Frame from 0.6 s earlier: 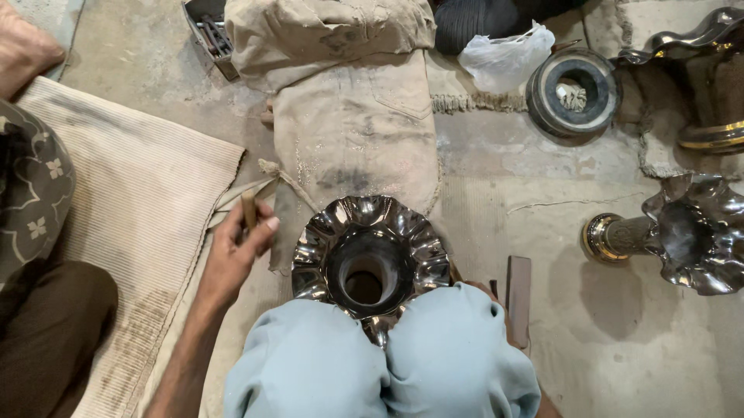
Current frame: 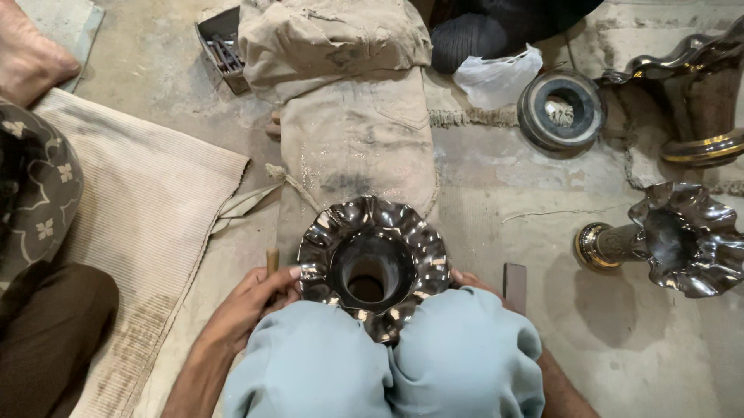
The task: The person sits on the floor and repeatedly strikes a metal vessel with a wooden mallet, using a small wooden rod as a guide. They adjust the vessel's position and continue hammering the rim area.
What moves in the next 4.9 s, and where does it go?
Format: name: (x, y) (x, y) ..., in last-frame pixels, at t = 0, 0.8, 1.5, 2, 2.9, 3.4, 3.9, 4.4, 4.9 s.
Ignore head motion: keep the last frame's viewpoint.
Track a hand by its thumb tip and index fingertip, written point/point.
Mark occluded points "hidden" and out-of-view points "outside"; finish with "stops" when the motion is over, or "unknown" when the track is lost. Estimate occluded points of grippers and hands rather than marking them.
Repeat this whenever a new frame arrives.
small wooden rod tool: (272, 267) (336, 158) (397, 156) (404, 158) (401, 162) (398, 164) (399, 167) (397, 174) (400, 184)
long wooden mallet stick: hidden hidden (507, 259) (534, 181) (515, 122) (499, 137) (490, 156) (495, 161) (506, 161)
left hand: (296, 274)/(293, 298) (349, 156)/(342, 149) (397, 186)/(398, 141) (400, 186)/(405, 146) (397, 188)/(399, 151) (397, 191)/(398, 156) (395, 196)/(396, 161) (392, 200)/(398, 165) (393, 211)/(400, 174)
right hand: (450, 305)/(441, 275) (468, 269)/(468, 272) (498, 276)/(508, 255) (524, 215)/(543, 171) (542, 183)/(524, 122) (532, 184)/(519, 122) (538, 196)/(513, 137) (538, 199)/(518, 142) (535, 210)/(520, 151)

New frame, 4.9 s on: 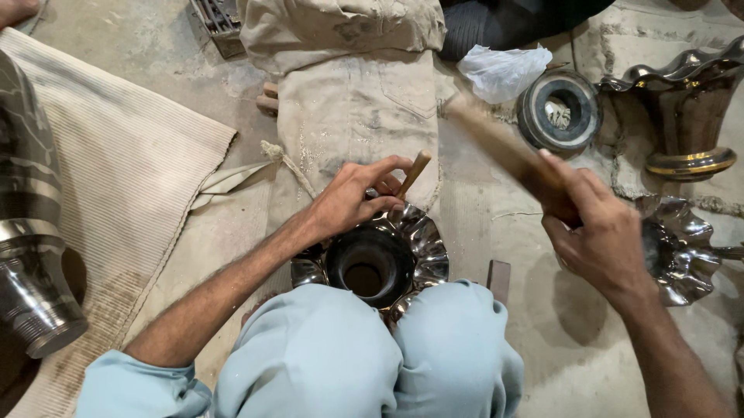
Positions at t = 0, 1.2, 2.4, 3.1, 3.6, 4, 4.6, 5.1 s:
small wooden rod tool: (410, 179) (413, 150) (415, 163) (411, 162) (411, 165) stops
long wooden mallet stick: (523, 165) (523, 154) (514, 166) (513, 160) (509, 163) (530, 146) stops
left hand: (400, 206)/(412, 168) (402, 179)/(415, 132) (403, 187)/(422, 144) (401, 186)/(417, 145) (400, 191)/(415, 150) stops
right hand: (545, 218)/(541, 158) (544, 204)/(553, 145) (556, 215)/(548, 153) (560, 205)/(556, 145) (552, 207)/(542, 146) (551, 205)/(557, 138) (554, 204)/(553, 138) (554, 206)/(558, 141)

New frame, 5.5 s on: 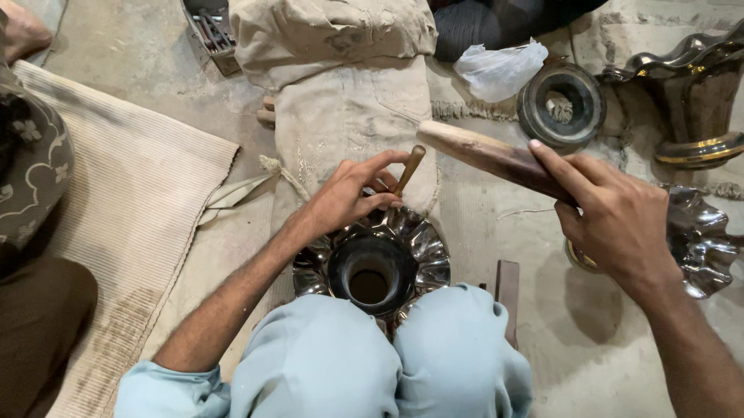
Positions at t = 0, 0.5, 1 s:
long wooden mallet stick: (506, 161) (527, 142) (527, 143)

